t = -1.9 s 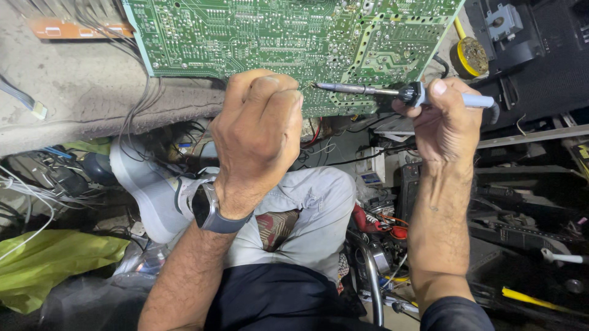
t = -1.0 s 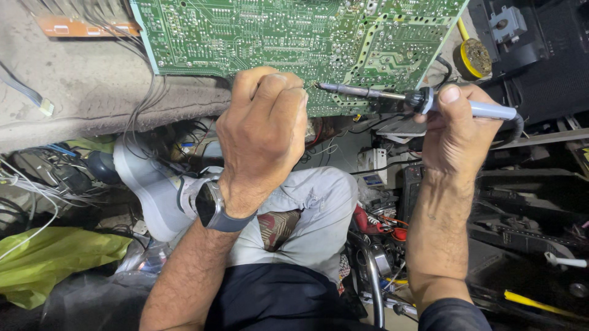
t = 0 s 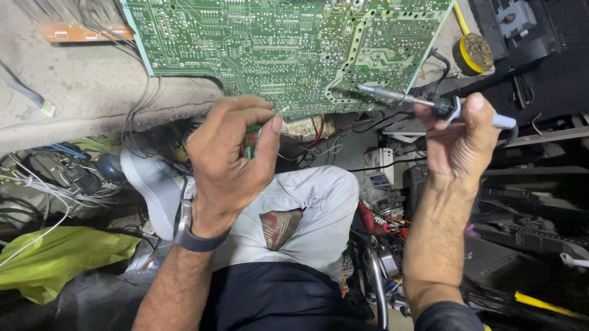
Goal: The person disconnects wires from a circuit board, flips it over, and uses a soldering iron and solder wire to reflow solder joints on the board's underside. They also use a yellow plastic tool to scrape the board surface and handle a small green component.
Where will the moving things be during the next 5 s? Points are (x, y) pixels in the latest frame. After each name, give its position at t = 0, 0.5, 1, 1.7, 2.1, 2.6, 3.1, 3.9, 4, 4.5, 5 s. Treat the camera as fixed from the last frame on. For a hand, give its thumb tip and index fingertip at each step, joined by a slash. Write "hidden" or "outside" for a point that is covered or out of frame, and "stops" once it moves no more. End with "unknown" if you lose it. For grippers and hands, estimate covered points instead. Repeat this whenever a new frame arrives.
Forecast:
soldering iron with light blue handle: (444, 108) (408, 169) (403, 175) (435, 145) (420, 136) (412, 113) (410, 110) (440, 91) (440, 94) (428, 109) (442, 85)
solder wire bundle with small green piece: (252, 141) (308, 193) (336, 207) (261, 122) (262, 90) (276, 97) hidden hidden hidden hidden hidden
left hand: (276, 119)/(268, 116) (337, 190)/(336, 189) (373, 210)/(365, 199) (295, 100)/(288, 91) (289, 63)/(280, 59) (294, 69)/(292, 61) (298, 69)/(297, 60) (301, 72)/(301, 60) (302, 72)/(303, 60) (306, 74)/(308, 60) (314, 76)/(311, 59)
right hand: (475, 102)/(461, 115) (412, 211)/(429, 181) (384, 201)/(419, 189) (443, 176)/(460, 153) (436, 160)/(443, 140) (433, 132)/(433, 120) (429, 128)/(432, 116) (458, 102)/(465, 101) (456, 106)/(471, 102) (432, 122)/(462, 112) (463, 94)/(470, 90)

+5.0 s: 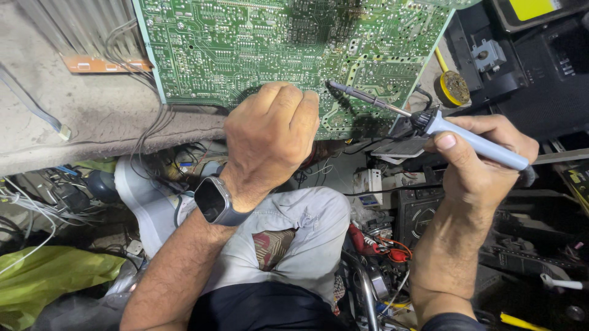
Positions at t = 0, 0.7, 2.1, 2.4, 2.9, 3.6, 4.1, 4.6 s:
soldering iron with light blue handle: (426, 121) (418, 125) (399, 140) (406, 136) (431, 109) (430, 113) (424, 121) (423, 122)
left hand: (313, 111)/(312, 97) (304, 97)/(302, 93) (305, 99)/(302, 93) (306, 101)/(305, 95) (309, 106)/(309, 92) (310, 108)/(314, 94) (313, 103)/(315, 93) (306, 133)/(298, 130)
right hand: (444, 130)/(450, 126) (435, 138)/(437, 132) (417, 157)/(417, 148) (424, 151)/(424, 146) (456, 114)/(460, 115) (451, 120)/(458, 120) (441, 131)/(455, 124) (438, 135)/(446, 130)

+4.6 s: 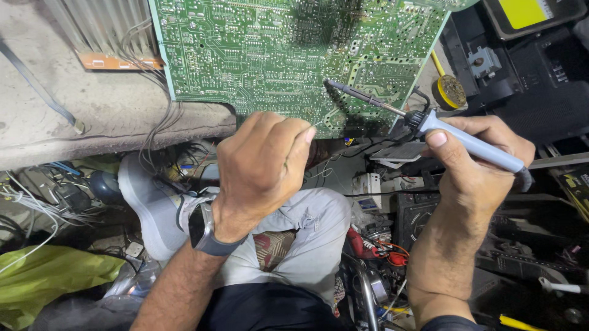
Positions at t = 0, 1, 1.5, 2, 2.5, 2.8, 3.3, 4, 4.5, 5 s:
soldering iron with light blue handle: (421, 120) (424, 166) (394, 180) (421, 167) (416, 170) (401, 166) (400, 151) (400, 142) (426, 129) (424, 129)
solder wire bundle with small green piece: hidden (239, 130) (302, 168) (352, 199) (322, 153) (297, 116) (303, 109) hidden hidden hidden
left hand: (309, 129)/(302, 125) (256, 108)/(247, 110) (348, 201)/(347, 194) (354, 207)/(354, 198) (326, 128)/(325, 120) (326, 85)/(325, 81) (330, 75)/(332, 69) stops
right hand: (435, 132)/(443, 128) (445, 187)/(438, 175) (367, 216)/(408, 197) (366, 198)/(423, 184) (421, 203)/(443, 176) (410, 188)/(420, 174) (412, 170)/(417, 158) (416, 160)/(414, 149) (443, 145)/(441, 140) (440, 144)/(440, 138)

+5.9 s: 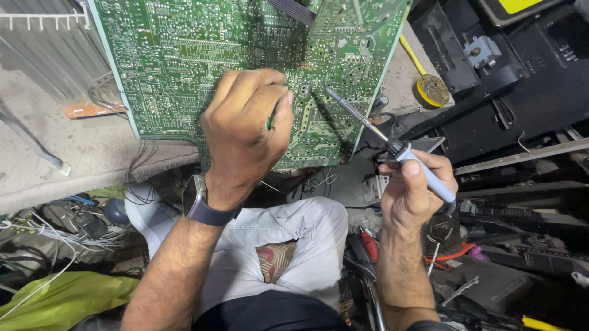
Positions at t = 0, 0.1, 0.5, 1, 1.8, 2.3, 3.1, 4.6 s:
soldering iron with light blue handle: (398, 148) (389, 148) (383, 152) (393, 149) (395, 150) (387, 153) (384, 154) (386, 146)
left hand: (287, 93)/(284, 93) (287, 94)/(286, 94) (288, 96)/(285, 94) (291, 94)/(292, 91) (301, 96)/(298, 95) (298, 99)/(294, 99) (295, 105)/(292, 106) (299, 106)/(295, 110)
right hand: (416, 165)/(415, 155) (407, 164)/(407, 154) (401, 166)/(401, 157) (411, 164)/(410, 155) (413, 164)/(413, 156) (404, 166)/(403, 158) (401, 168)/(400, 159) (400, 159)/(403, 148)

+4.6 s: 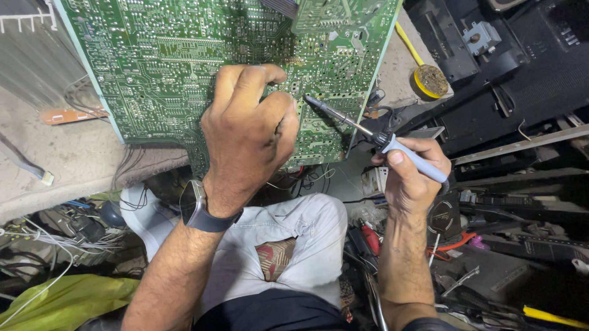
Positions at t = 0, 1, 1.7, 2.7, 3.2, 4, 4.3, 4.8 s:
soldering iron with light blue handle: (383, 141) (379, 141) (409, 145) (414, 139) (432, 120) (434, 59) (461, 9) outside
solder wire bundle with small green piece: hidden (259, 125) (268, 130) (376, 167) hidden hidden hidden hidden
left hand: (290, 104)/(286, 107) (279, 106)/(268, 108) (295, 101)/(296, 98) (373, 175)/(374, 165) (340, 128)/(338, 123) (294, 30)/(281, 28) (289, 37)/(283, 32) (292, 43)/(284, 38)
right hand: (398, 154)/(400, 142) (392, 155)/(396, 145) (426, 167)/(428, 146) (387, 168)/(424, 160) (430, 157)/(452, 135) (464, 64)/(459, 60) outside/(488, 8) outside

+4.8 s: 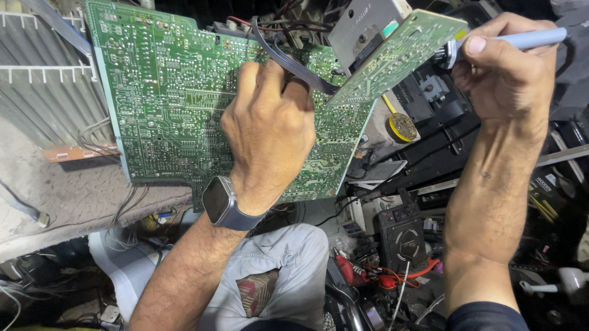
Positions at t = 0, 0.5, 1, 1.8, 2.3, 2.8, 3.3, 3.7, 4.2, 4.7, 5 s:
soldering iron with light blue handle: (448, 54) (444, 58) (451, 68) (429, 94) (428, 100) (432, 69) (437, 72) (450, 92) (413, 168) (415, 163) (413, 153)
left hand: (301, 101)/(296, 97) (303, 96)/(296, 108) (311, 93)/(303, 92) (306, 96)/(298, 88) (310, 98)/(302, 82) (319, 98)/(303, 82) (327, 87)/(313, 69) (309, 123)/(304, 119) (386, 203)/(382, 199) (377, 201)/(378, 190) (324, 110)/(327, 97)
right hand: (476, 40)/(473, 51) (475, 46)/(474, 56) (475, 66)/(477, 69) (458, 94)/(451, 100) (456, 102)/(447, 107) (457, 65)/(453, 65) (456, 75)/(461, 68) (473, 100)/(467, 96) (408, 207)/(427, 181) (393, 185)/(425, 177) (412, 181)/(427, 165)

